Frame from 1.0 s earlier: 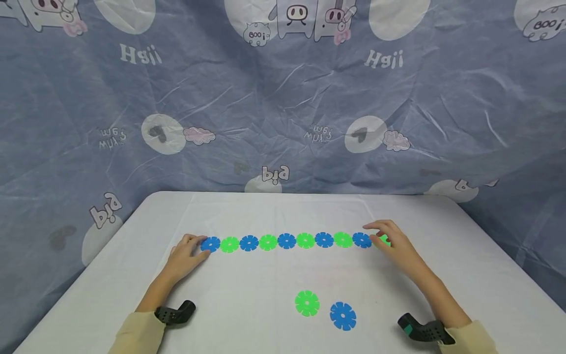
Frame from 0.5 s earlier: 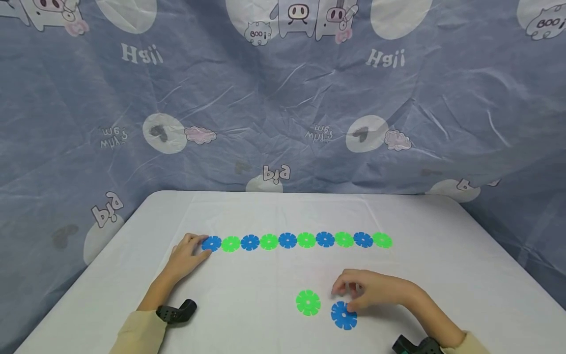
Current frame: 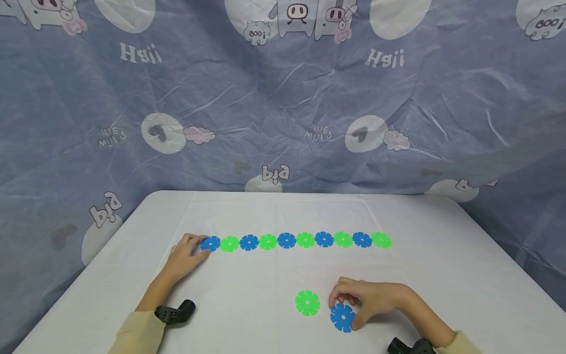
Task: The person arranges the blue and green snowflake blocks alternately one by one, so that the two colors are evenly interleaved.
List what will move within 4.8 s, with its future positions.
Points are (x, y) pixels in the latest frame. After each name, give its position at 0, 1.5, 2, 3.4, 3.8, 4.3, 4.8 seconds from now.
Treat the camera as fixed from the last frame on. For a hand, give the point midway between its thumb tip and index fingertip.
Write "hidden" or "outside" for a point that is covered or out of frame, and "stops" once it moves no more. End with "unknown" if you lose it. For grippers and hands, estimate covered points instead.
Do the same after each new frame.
blue snowflake block: (343, 318) (384, 246) (403, 238) stops
right hand: (350, 319) (389, 239) (410, 236) (410, 244) stops

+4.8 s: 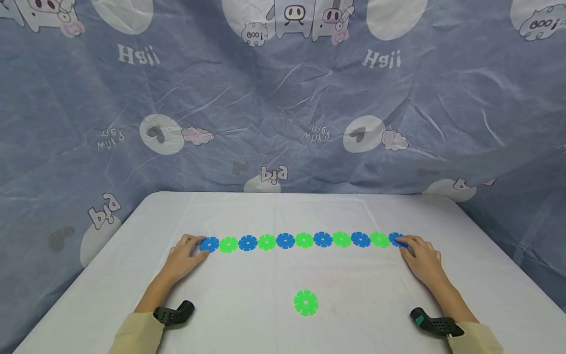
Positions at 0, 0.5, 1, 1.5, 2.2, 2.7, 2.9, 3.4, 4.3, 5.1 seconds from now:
green snowflake block: (306, 303) (306, 303) (306, 303) (306, 303) (306, 303) (306, 303) (306, 303) (306, 302) (307, 304) (313, 289)
right hand: (407, 243) (407, 243) (407, 242) (406, 240) (350, 244) (313, 286) (311, 289) (310, 293) (311, 304) (318, 284)

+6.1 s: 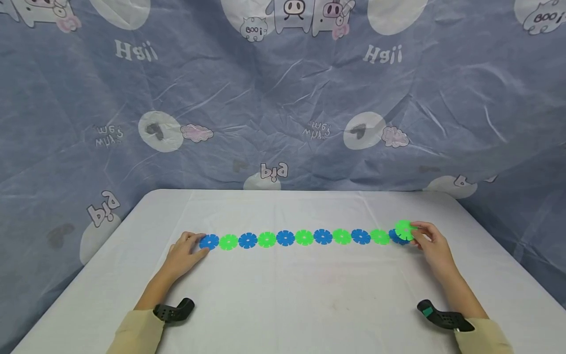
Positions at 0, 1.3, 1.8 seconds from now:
green snowflake block: (405, 230) (419, 238) (418, 237)
right hand: (418, 227) (429, 243) (428, 243)

